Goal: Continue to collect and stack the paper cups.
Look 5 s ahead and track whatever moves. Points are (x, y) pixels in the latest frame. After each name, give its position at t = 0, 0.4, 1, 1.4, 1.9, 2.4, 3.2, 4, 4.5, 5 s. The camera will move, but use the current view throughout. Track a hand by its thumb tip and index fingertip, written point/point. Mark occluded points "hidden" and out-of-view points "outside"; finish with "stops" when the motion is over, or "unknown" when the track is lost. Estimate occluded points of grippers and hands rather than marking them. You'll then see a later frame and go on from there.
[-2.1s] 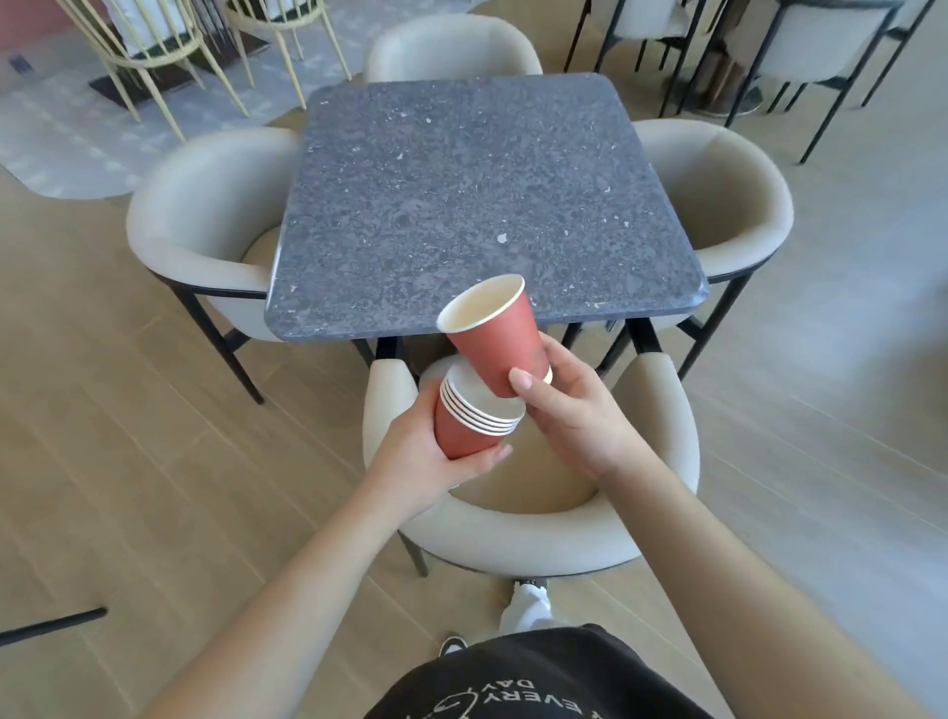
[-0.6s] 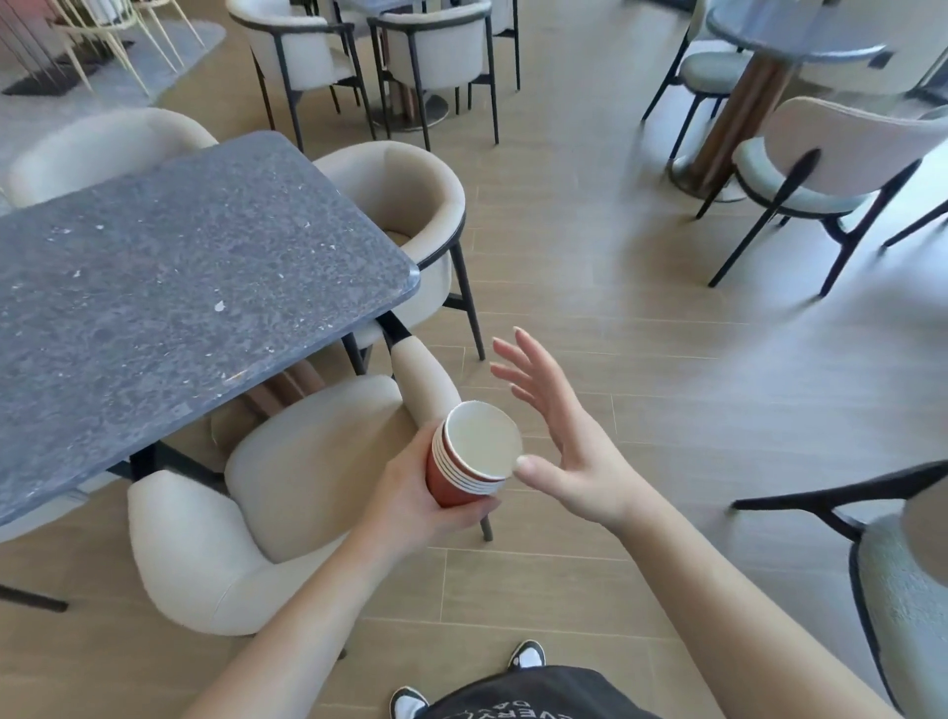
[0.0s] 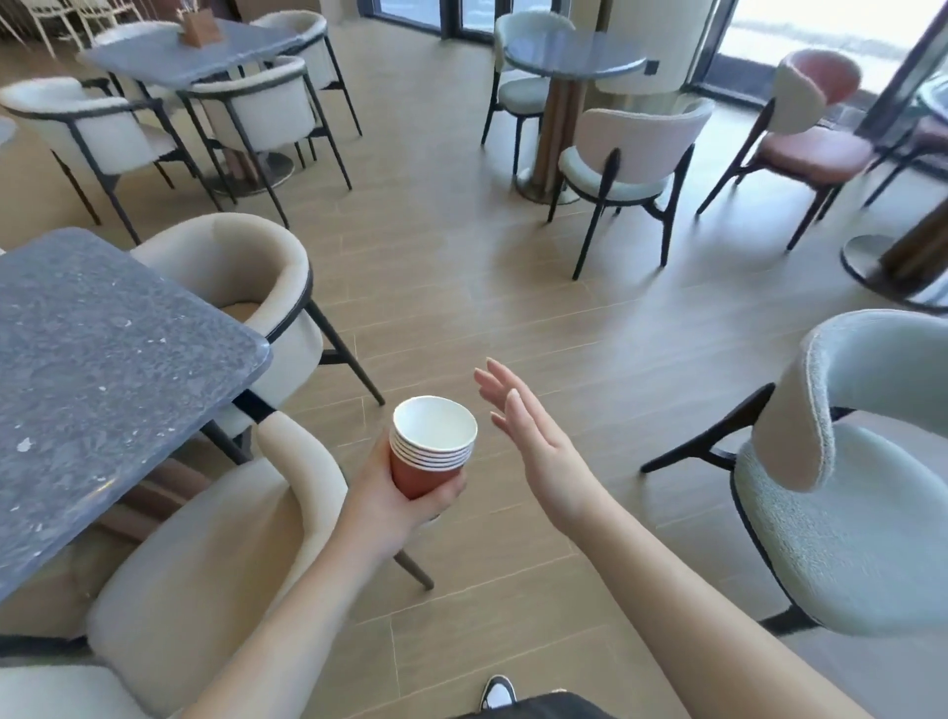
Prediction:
stack of red paper cups: (430, 451) (522, 388) (626, 413) (777, 521) outside outside hidden hidden hidden hidden
red paper cup: (434, 430) (530, 369) (643, 398) (806, 511) outside outside hidden hidden hidden hidden
left hand: (472, 485)/(432, 438) (549, 427)/(512, 377) (633, 470)/(621, 413) (773, 597)/(782, 518) outside unknown
right hand: (502, 395)/(484, 364) (616, 371)/(608, 342) (734, 432)/(745, 405) (940, 614)/outside outside unknown

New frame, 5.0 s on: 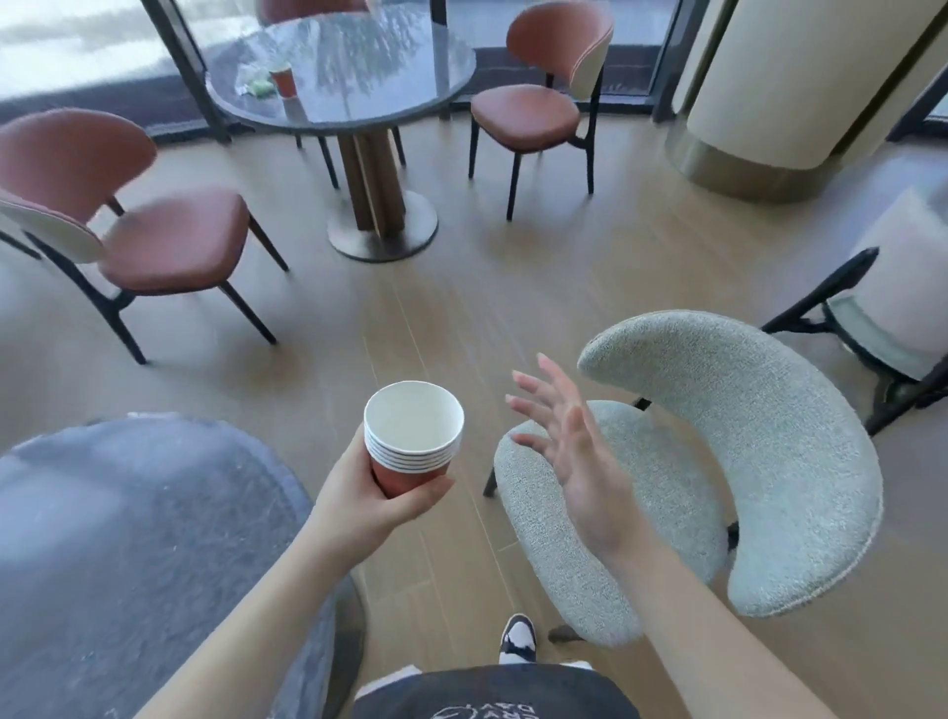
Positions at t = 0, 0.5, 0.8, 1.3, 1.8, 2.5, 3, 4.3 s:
stack of red paper cups: (412, 442) (370, 279) (312, 174) (316, 80) (293, 10) outside (231, 7) (258, 9)
red paper cup: (413, 422) (368, 264) (311, 162) (315, 71) (291, 2) outside (229, 1) hidden
red paper cup: (283, 80) (283, 80) (283, 80) (283, 80) (283, 80) (283, 80) (283, 80) outside
left hand: (444, 480)/(416, 441) (396, 297)/(378, 286) (334, 186)/(316, 173) (335, 86)/(317, 79) (314, 21)/(294, 3) (248, 4)/outside (248, 8)/(231, 7) (275, 16)/outside
right hand: (565, 394)/(536, 354) (470, 210)/(455, 211) (385, 119)/(377, 124) (379, 54)/(368, 55) outside (276, 12)/(272, 7) (286, 78)/(287, 83) outside

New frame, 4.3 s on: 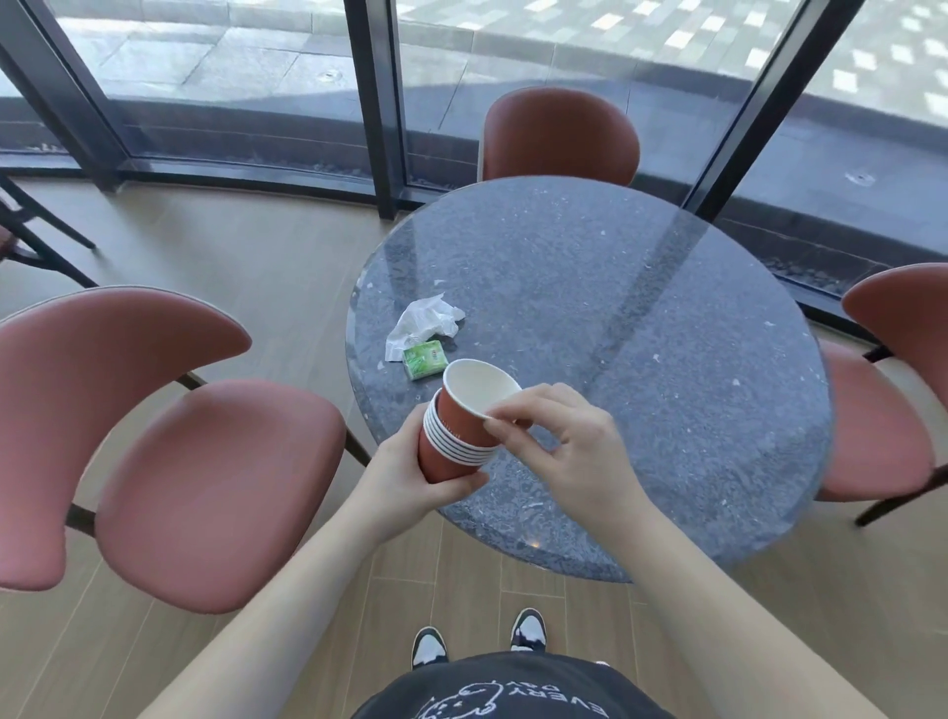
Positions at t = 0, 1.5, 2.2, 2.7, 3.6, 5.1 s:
stack of red paper cups: (453, 440) (719, 507) outside outside hidden hidden
red paper cup: (476, 402) (724, 479) outside outside hidden hidden
left hand: (488, 479)/(468, 402) (735, 583)/(725, 490) outside outside unknown
right hand: (492, 421)/(489, 411) outside unknown

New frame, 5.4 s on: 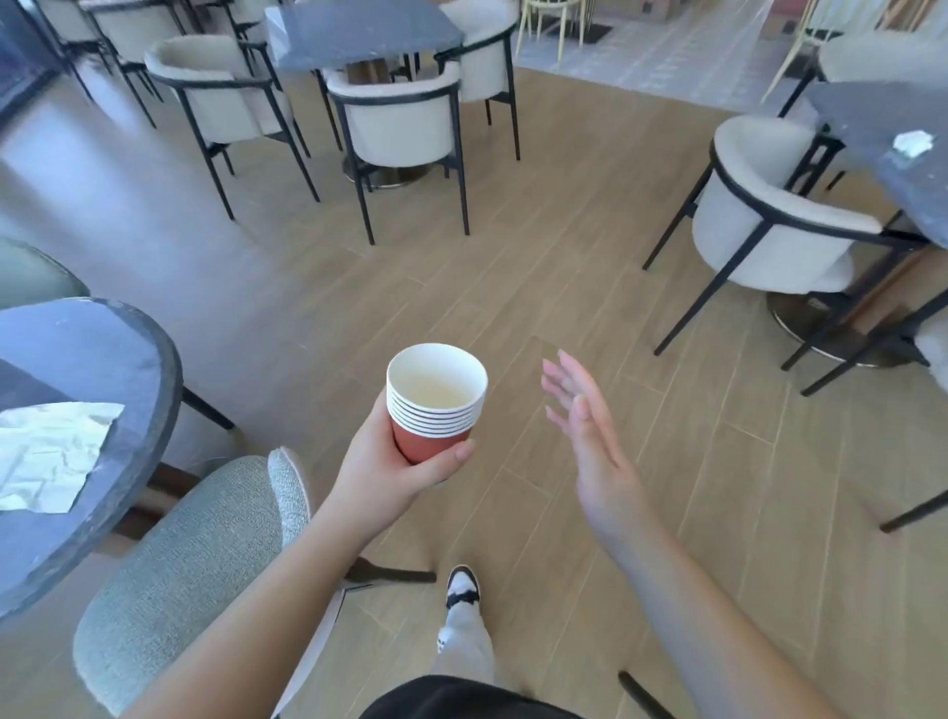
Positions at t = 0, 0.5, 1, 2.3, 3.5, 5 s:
stack of red paper cups: (434, 406) (451, 230) (512, 135) outside outside outside
red paper cup: (437, 384) (453, 214) (514, 123) outside outside outside
left hand: (468, 447)/(435, 384) (474, 248)/(453, 229) (534, 148)/(513, 135) (578, 6)/outside outside outside
right hand: (572, 394)/(555, 356) (543, 213)/(537, 204) (619, 99)/(607, 110) outside outside outside

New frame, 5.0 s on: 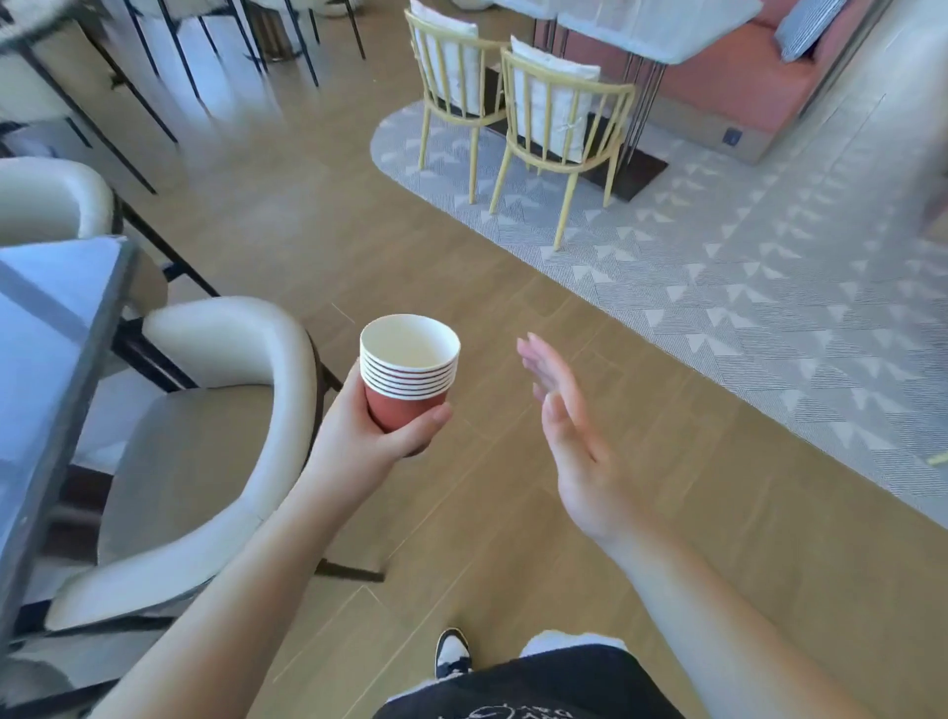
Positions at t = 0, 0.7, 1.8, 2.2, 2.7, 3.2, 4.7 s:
stack of red paper cups: (407, 377) (475, 129) (341, 18) outside outside outside outside
red paper cup: (409, 350) (473, 112) (339, 8) outside outside outside outside
left hand: (448, 415)/(417, 359) (507, 142)/(474, 130) (360, 20)/(344, 24) outside outside outside outside
right hand: (545, 389)/(525, 339) (562, 98)/(540, 100) outside outside outside outside outside

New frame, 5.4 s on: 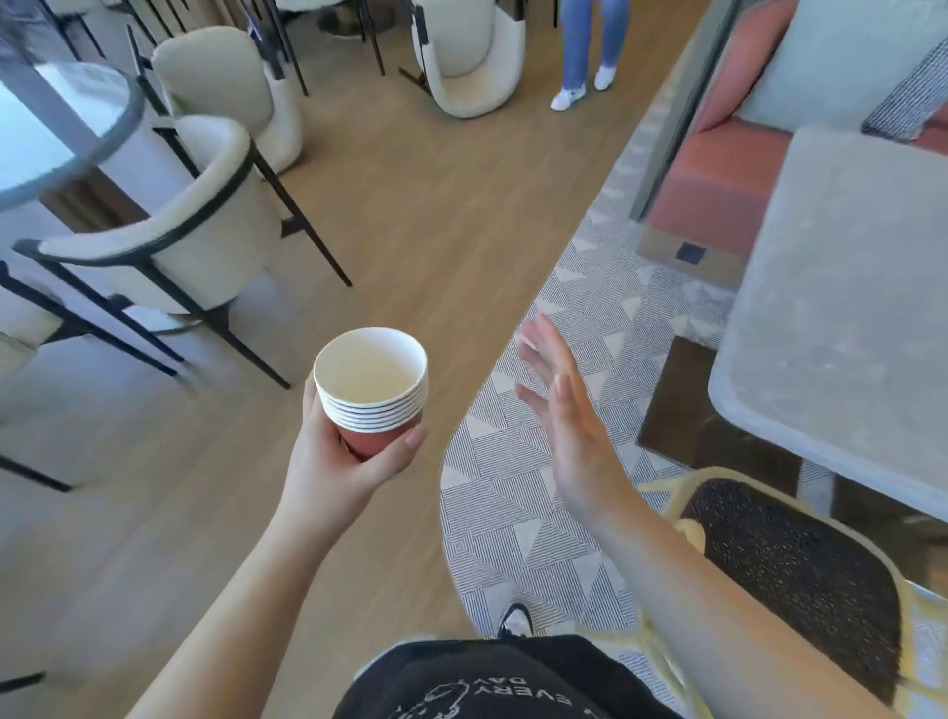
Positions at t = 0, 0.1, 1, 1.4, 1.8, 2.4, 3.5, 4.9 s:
stack of red paper cups: (372, 396) (374, 358) (391, 99) (458, 12) outside outside outside outside
red paper cup: (370, 372) (372, 338) (393, 86) outside outside outside outside outside
left hand: (424, 429)/(379, 372) (421, 386)/(383, 352) (407, 108)/(399, 109) (473, 20)/(463, 24) outside outside outside outside
right hand: (553, 365)/(532, 310) (540, 323)/(526, 280) (466, 50)/(476, 55) outside outside outside outside outside

